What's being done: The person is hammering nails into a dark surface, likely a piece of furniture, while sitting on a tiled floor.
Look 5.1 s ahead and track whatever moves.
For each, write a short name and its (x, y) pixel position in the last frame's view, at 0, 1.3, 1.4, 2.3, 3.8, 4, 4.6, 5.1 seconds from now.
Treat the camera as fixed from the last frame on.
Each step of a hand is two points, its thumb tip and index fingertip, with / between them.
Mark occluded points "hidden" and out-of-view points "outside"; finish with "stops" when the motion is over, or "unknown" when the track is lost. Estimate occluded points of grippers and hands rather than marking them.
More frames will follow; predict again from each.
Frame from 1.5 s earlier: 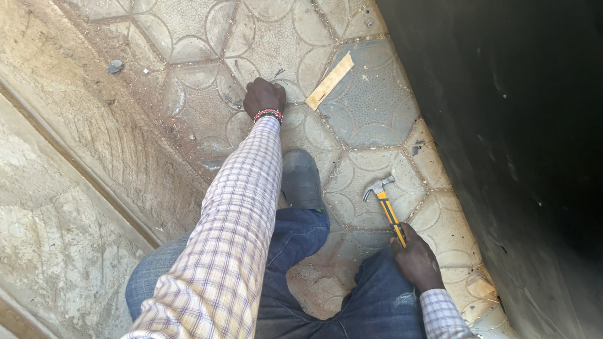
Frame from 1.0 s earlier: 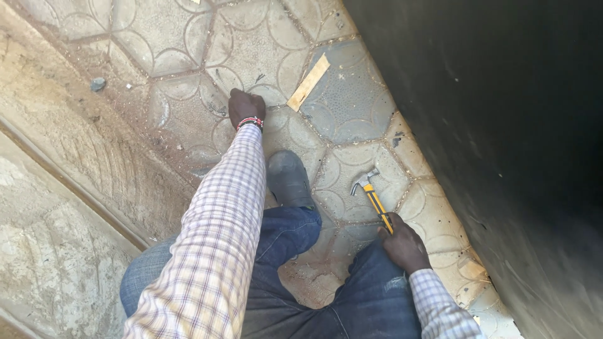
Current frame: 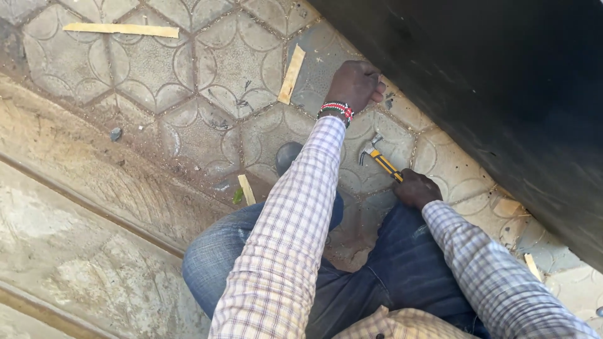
claw hammer with yellow and black handle: (384, 164) (389, 152) (390, 147) (379, 141) (386, 123) (369, 148) (392, 119) (386, 118)
left hand: (376, 78)/(382, 77) (382, 55)/(376, 67) (383, 54)/(377, 65) (370, 60)/(366, 68) (380, 54)/(374, 63) (377, 56)/(371, 64) (383, 38)/(366, 42) (387, 38)/(372, 41)
right hand: (392, 179)/(401, 176) (401, 172)/(408, 165) (402, 168)/(409, 160) (396, 161)/(394, 149) (403, 146)/(401, 138) (388, 168)/(387, 146) (406, 139)/(420, 120) (398, 143)/(398, 132)

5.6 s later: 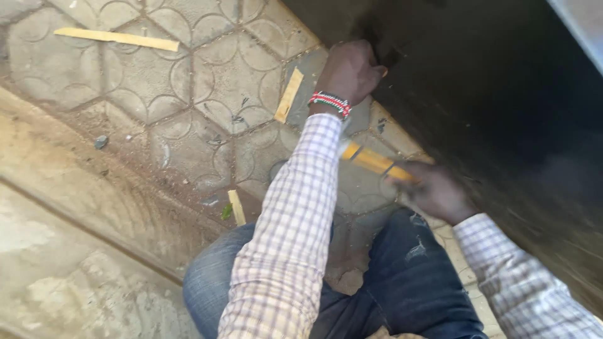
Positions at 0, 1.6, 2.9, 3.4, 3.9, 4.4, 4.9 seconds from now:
claw hammer with yellow and black handle: (373, 162) (419, 208) hidden (403, 202) (409, 200) stops
left hand: (384, 70)/(369, 69) (183, 223)/(185, 220) (262, 133)/(227, 134) (250, 138)/(228, 138) (346, 83)/(329, 54) (332, 55)/(327, 50) (328, 52)/(322, 55)
right hand: (389, 181)/(390, 161) (434, 224)/(426, 212) unknown

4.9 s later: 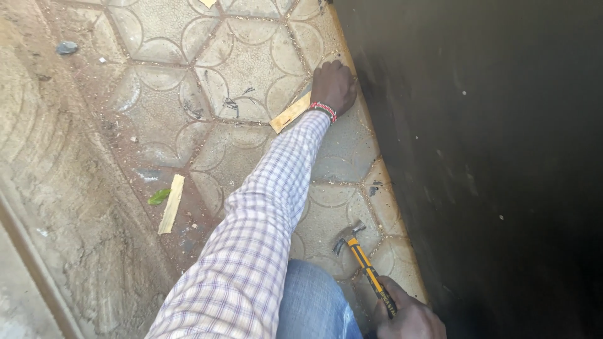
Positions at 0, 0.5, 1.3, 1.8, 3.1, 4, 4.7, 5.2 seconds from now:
claw hammer with yellow and black handle: (369, 271) (368, 278) (380, 334) outside outside outside outside outside
small thin metal nail: hidden (324, 152) (413, 227) (507, 308) hidden hidden hidden hidden
left hand: (353, 82)/(346, 82) (323, 151)/(327, 150) (494, 306)/(491, 295) (498, 309)/(494, 301) (478, 258)/(448, 258) (508, 300)/(500, 303) (491, 316)/(490, 308) (504, 306)/(499, 312)
right hand: (381, 306)/(380, 276) (382, 306)/(373, 286) outside/(384, 336) outside outside outside outside outside

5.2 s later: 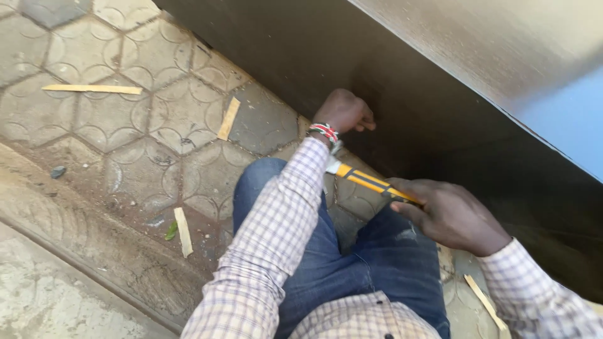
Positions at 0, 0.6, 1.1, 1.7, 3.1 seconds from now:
claw hammer with yellow and black handle: (368, 182) (369, 181) (382, 167) (384, 167) (386, 159)
left hand: (370, 118)/(375, 125) (357, 101)/(353, 104) (358, 103)/(352, 105) (359, 98)/(353, 103) (354, 99)/(353, 107)
right hand: (394, 209)/(390, 183) (396, 202)/(384, 178) (406, 196)/(404, 171) (406, 193)/(400, 176) (398, 190)/(401, 166)

